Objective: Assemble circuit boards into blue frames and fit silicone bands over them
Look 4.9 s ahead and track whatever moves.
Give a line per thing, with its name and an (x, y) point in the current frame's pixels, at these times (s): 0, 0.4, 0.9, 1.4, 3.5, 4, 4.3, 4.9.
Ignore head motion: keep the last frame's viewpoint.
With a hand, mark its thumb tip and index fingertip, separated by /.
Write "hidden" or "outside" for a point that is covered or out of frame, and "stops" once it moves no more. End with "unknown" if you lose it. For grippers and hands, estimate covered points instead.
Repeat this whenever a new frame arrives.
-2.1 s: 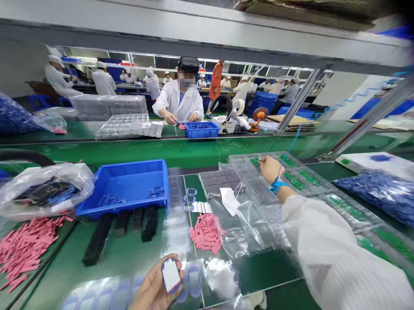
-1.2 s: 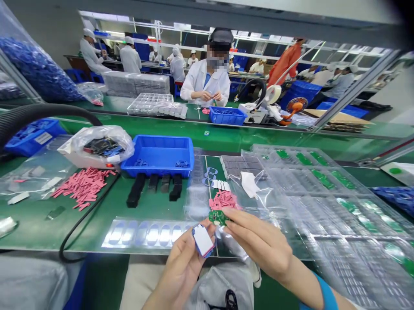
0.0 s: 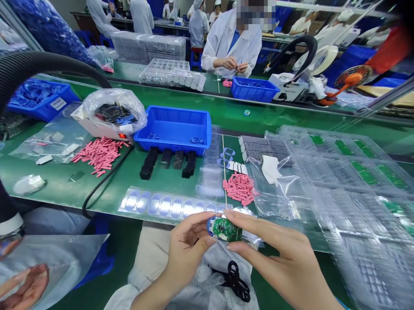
blue frame with white backing: hidden (211, 226) (212, 219) (222, 221) (261, 102) stops
green circuit board: (227, 229) (223, 231) (217, 229) (221, 236) hidden hidden hidden hidden
dark LCD glass panel: hidden hidden hidden hidden hidden hidden (187, 174) (217, 248)
left hand: (216, 233)/(213, 215) (218, 236)/(214, 220) (220, 234)/(214, 215) (214, 234)/(217, 224) unknown
right hand: (232, 240)/(227, 216) (229, 241)/(223, 219) (236, 238)/(222, 223) (226, 236)/(220, 228) (237, 128)/(239, 124) (182, 175)/(193, 177) (190, 173)/(194, 176) (227, 244)/(229, 245)

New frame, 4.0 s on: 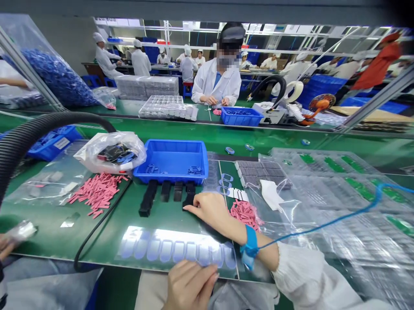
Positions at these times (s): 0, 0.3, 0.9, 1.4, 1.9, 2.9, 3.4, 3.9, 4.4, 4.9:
dark LCD glass panel: hidden (189, 207) (230, 309) outside (256, 309) outside outside outside outside outside
left hand: (209, 272)/(217, 268) (207, 285)/(215, 283) outside outside/(256, 298) outside/(262, 296) outside/(247, 280) outside outside/(264, 299) outside/(265, 301) outside/(268, 303)
right hand: (185, 209)/(196, 210) (192, 206)/(196, 209) (241, 301)/(244, 305) (260, 296)/(256, 305) (265, 300)/outside (249, 299)/(240, 279) outside (265, 305)/outside outside outside

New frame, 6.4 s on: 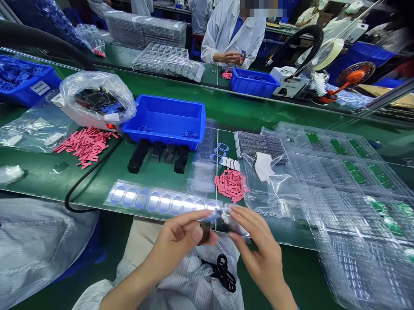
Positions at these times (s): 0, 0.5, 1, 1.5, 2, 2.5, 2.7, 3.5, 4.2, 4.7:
dark LCD glass panel: (204, 232) (199, 232) (222, 209) (225, 208) (239, 227) (221, 238) (207, 238) (207, 234) (190, 223) (192, 242)
blue plastic frame: hidden hidden (186, 128) (183, 122) (222, 242) (199, 240) (197, 237) (207, 234) (190, 224) (193, 244)
white backlight plate: hidden hidden hidden hidden hidden hidden hidden (224, 157) (226, 159) (213, 201)
left hand: (202, 234)/(213, 213) (195, 227)/(208, 211) (193, 127)/(191, 124) (193, 127)/(190, 117) (223, 246)/(221, 238) (184, 236)/(202, 237) (184, 227)/(200, 228) (197, 242)/(206, 217) (182, 224)/(192, 211) (179, 238)/(203, 229)
right hand: (233, 233)/(229, 216) (222, 256)/(209, 230) (229, 220)/(228, 205) (232, 216)/(232, 206) (240, 245)/(249, 226) (227, 245)/(223, 227) (219, 248)/(214, 228) (215, 248)/(215, 226) (223, 157)/(225, 152) (221, 203)/(210, 190)

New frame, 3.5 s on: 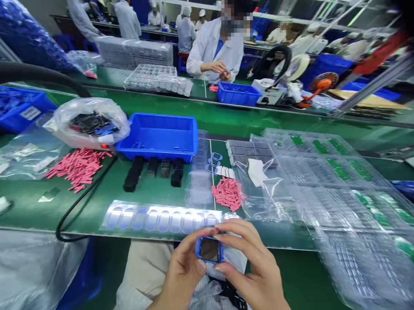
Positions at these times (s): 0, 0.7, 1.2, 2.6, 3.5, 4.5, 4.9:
dark LCD glass panel: (210, 250) (193, 240) (196, 261) (209, 282) outside outside (2, 307)
blue plastic frame: (210, 250) (192, 241) (197, 263) (209, 283) outside outside (3, 308)
white backlight plate: (219, 171) (221, 169) (212, 218) (225, 266) (66, 283) (21, 276) outside
left hand: (201, 260)/(207, 231) (185, 242)/(194, 227) (182, 258)/(206, 245) (198, 272)/(217, 271) outside outside/(3, 309) outside/(4, 299)
right hand: (219, 264)/(217, 241) (219, 167)/(220, 161) (221, 217)/(209, 204) (248, 262)/(246, 264) (107, 263)/(97, 259) (37, 269)/(30, 272) (32, 307)/outside

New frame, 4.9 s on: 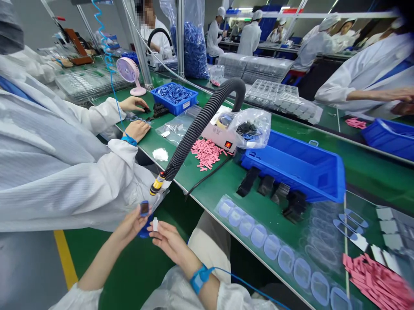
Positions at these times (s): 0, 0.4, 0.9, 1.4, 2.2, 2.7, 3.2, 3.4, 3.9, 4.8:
dark LCD glass panel: (144, 208) (183, 237) (311, 293) outside outside hidden hidden hidden hidden hidden
blue plastic frame: (144, 209) (183, 237) (311, 293) outside outside outside outside outside outside outside
white backlight plate: (155, 225) (216, 249) outside outside outside outside outside outside outside outside
pink connector strip: hidden hidden hidden hidden hidden hidden (385, 290) (395, 292) outside outside
left hand: (142, 209)/(146, 205) (180, 231)/(186, 224) (299, 283)/(305, 272) outside/(365, 303) outside/(383, 306) outside outside/(349, 302) outside/(344, 298) (356, 307)/(353, 296) outside/(359, 307)
right hand: (157, 222)/(153, 223) (223, 259)/(211, 241) outside/(391, 304) outside outside outside (387, 285)/(381, 294) (408, 294)/(395, 298) outside outside

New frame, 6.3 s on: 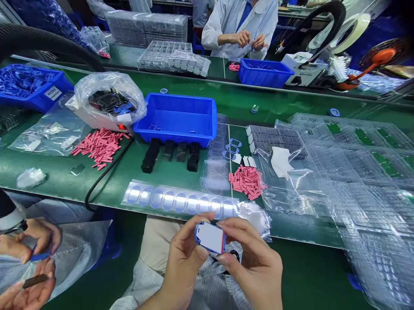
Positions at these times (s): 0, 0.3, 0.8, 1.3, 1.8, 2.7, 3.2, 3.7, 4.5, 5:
dark LCD glass panel: hidden hidden hidden hidden hidden hidden (207, 199) (226, 203) hidden hidden
blue plastic frame: (210, 238) (209, 240) (225, 246) (232, 240) (200, 208) (206, 249) (207, 199) (227, 204) hidden hidden
white backlight plate: (210, 237) (210, 240) (223, 243) (229, 238) hidden hidden hidden hidden hidden hidden
blue oval faceplate: hidden hidden hidden hidden hidden hidden hidden hidden (264, 193) (233, 206)
left hand: (203, 244)/(206, 221) (205, 250)/(207, 224) (225, 260)/(241, 251) (223, 250)/(249, 244) (199, 209)/(201, 200) (202, 241)/(210, 231) (199, 191)/(206, 186) (226, 197)/(230, 190) (213, 178)/(212, 173) (213, 177)/(212, 170)
right hand: (220, 252)/(221, 230) (220, 256)/(221, 232) (230, 253)/(233, 238) (233, 248)/(236, 233) (236, 199)/(226, 189) (230, 182)/(224, 176) (224, 216)/(222, 193) (239, 206)/(236, 189) (267, 199)/(260, 182) (230, 212)/(228, 200)

